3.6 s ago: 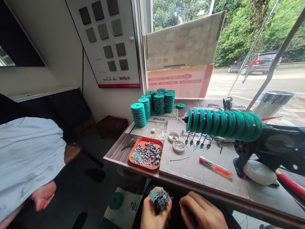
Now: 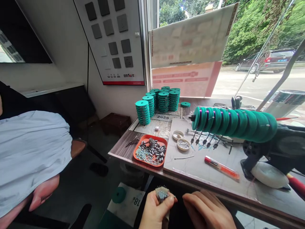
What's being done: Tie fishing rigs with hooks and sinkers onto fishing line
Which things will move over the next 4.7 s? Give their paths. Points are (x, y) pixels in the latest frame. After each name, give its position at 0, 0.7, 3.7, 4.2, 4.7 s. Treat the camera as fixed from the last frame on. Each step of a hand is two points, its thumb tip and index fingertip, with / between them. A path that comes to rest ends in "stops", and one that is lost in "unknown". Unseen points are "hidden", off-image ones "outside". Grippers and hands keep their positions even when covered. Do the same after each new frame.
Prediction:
bundle of thin metal pins: (163, 196) (143, 174) hidden hidden (176, 192)
left hand: (173, 195)/(170, 197) (158, 180)/(154, 174) unknown
right hand: (189, 201)/(185, 200) (190, 201)/(191, 212) (285, 169)/(277, 171) outside/(290, 183) (226, 214)/(213, 212)

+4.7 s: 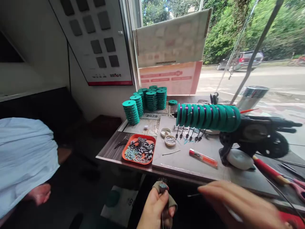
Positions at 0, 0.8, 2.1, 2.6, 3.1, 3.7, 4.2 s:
bundle of thin metal pins: (163, 188) (159, 192) (164, 192) (165, 203) (154, 188) (138, 181) (151, 188)
left hand: (169, 187)/(168, 191) (167, 190)/(165, 196) (166, 191)/(166, 197) (171, 193)/(171, 200) (163, 189)/(166, 191) (149, 178)/(153, 184) (157, 188)/(157, 201)
right hand: (204, 201)/(193, 201) (178, 196)/(174, 201) (179, 200)/(175, 203) unknown

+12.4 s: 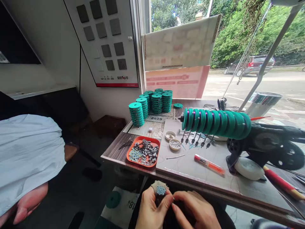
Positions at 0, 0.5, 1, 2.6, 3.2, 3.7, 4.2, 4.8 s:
bundle of thin metal pins: (161, 191) (150, 182) (153, 180) (159, 192) (159, 197) (146, 187) (150, 185) (157, 190)
left hand: (170, 193)/(170, 197) (161, 184)/(160, 180) (162, 182)/(161, 179) (167, 191)/(165, 197) (169, 196)/(166, 197) (155, 183)/(156, 186) (159, 183)/(155, 192) (164, 189)/(163, 195)
right hand: (175, 204)/(173, 202) (186, 201)/(177, 192) (184, 199)/(179, 202) (180, 203)/(177, 210) (178, 201)/(173, 195) (182, 203)/(181, 219) unknown

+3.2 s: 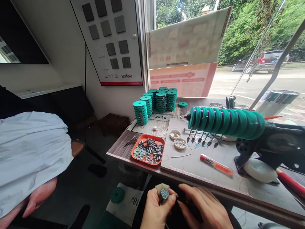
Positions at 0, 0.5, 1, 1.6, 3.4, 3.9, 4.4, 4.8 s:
bundle of thin metal pins: (164, 195) (152, 184) (155, 183) (162, 187) (145, 181) (160, 187) (161, 187) (161, 194)
left hand: (174, 194)/(171, 195) (161, 180)/(161, 183) (164, 180)/(160, 189) (169, 187)/(167, 192) (152, 177)/(151, 185) (169, 187)/(166, 190) (168, 188)/(168, 190) (171, 193)/(168, 193)
right hand: (184, 199)/(179, 193) (189, 201)/(187, 216) unknown

